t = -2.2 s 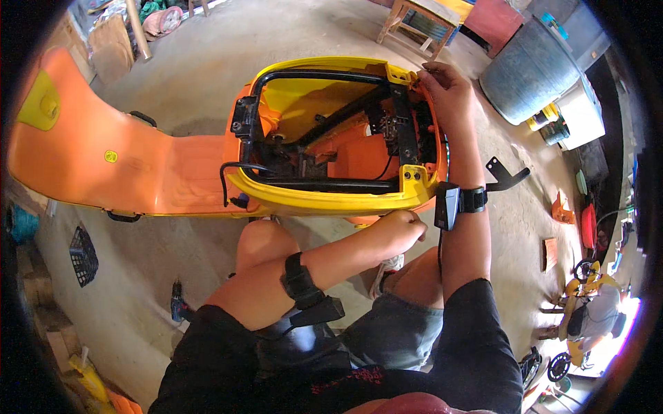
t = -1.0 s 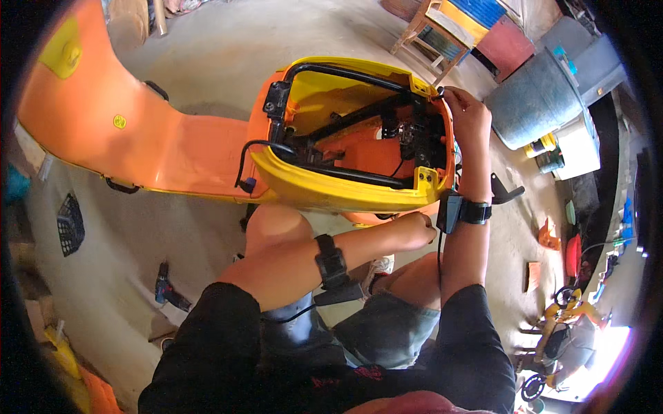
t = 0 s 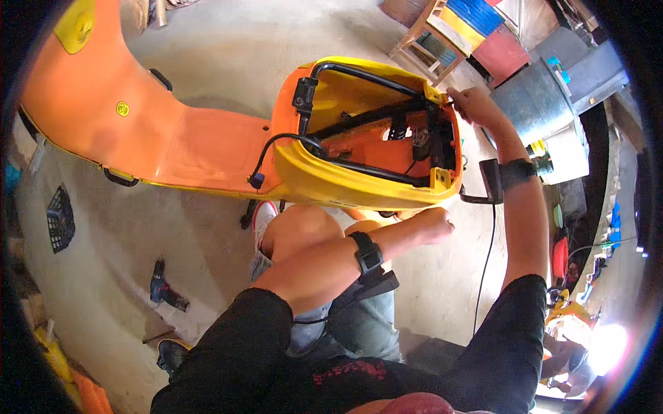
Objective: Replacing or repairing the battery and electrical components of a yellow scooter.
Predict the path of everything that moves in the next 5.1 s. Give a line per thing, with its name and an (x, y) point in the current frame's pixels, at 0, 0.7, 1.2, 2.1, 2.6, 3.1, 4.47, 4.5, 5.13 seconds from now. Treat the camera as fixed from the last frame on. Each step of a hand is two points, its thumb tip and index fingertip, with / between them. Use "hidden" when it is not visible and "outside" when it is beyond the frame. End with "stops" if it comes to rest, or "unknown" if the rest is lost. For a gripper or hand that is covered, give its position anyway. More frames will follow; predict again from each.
right hand: (448, 89)/(462, 113) (445, 93)/(457, 100) (444, 91)/(455, 110) (445, 104)/(454, 109) (452, 87)/(456, 94) (447, 99)/(453, 102) (448, 105)/(451, 102) stops

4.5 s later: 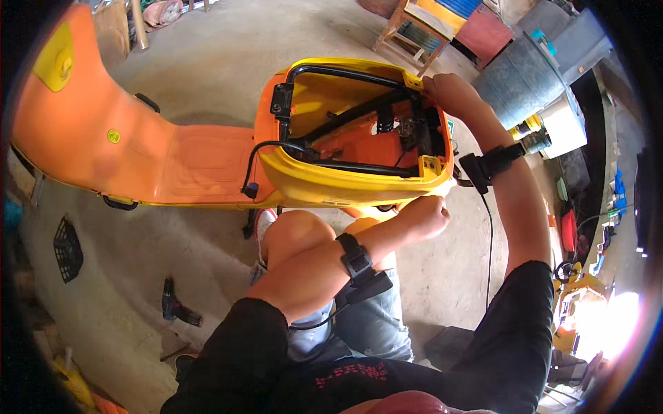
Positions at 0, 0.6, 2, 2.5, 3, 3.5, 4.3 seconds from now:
small dark screw: hidden hidden hidden hidden (476, 276) (430, 267) hidden
left hand: (447, 212)/(437, 217) (448, 215)/(439, 217) (452, 225)/(447, 226) (435, 216)/(429, 217) (410, 124)/(402, 124) (377, 130)/(356, 133) (332, 127)/(323, 149)
right hand: (431, 91)/(434, 87) (429, 91)/(436, 87) (445, 88)/(443, 80) (456, 88)/(460, 91) (484, 277)/(474, 283) (436, 269)/(436, 272) (418, 283)/(419, 288)

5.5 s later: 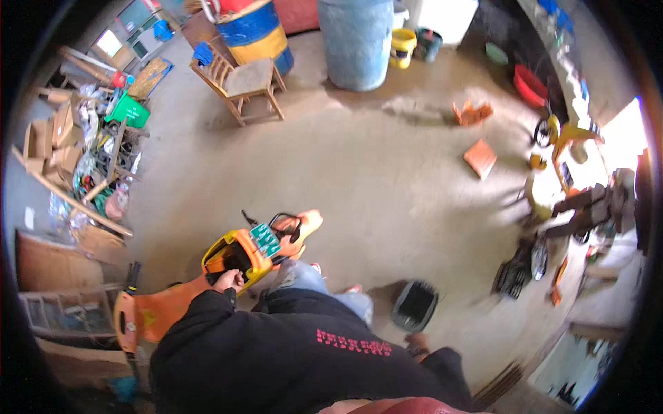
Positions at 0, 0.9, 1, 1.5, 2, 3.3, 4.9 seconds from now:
left hand: (237, 270)/(238, 273) (263, 212)/(262, 207) (268, 235)/(268, 234) (320, 229)/(322, 226) (293, 207)/(295, 205) (250, 196)/(246, 192) (249, 215)/(248, 213)
right hand: (405, 340)/(407, 339) (450, 216)/(449, 216) (439, 165)/(438, 167) (352, 86)/(353, 88) (251, 121)/(254, 125) (244, 249)/(238, 247) (220, 219)/(223, 229)

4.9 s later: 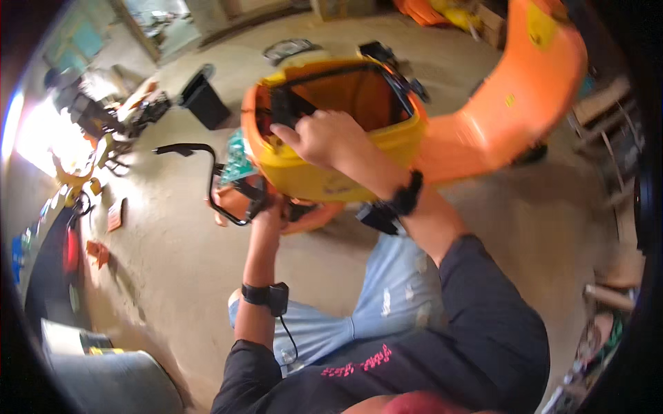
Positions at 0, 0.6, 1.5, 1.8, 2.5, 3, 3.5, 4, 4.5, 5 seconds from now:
small dark screw: hidden (285, 220) (299, 193) (296, 190) (294, 189) (294, 189) (293, 189) (295, 190) (291, 193) (296, 187)
left hand: (279, 194)/(283, 203) (280, 221)/(286, 220) (291, 191)/(297, 192) (290, 191)/(294, 191) (292, 193)/(296, 194) (293, 192)/(297, 195) (293, 193)/(297, 197) (295, 192)/(300, 194) (289, 195)/(296, 191) (293, 189)/(298, 187)
right hand: (282, 134)/(309, 139) (283, 120)/(308, 133) (292, 115)/(315, 128) (287, 106)/(312, 118) (289, 104)/(314, 106) (292, 106)/(314, 106) (289, 106)/(312, 109) (289, 108)/(313, 115) (291, 112)/(314, 123) (289, 109)/(312, 118)

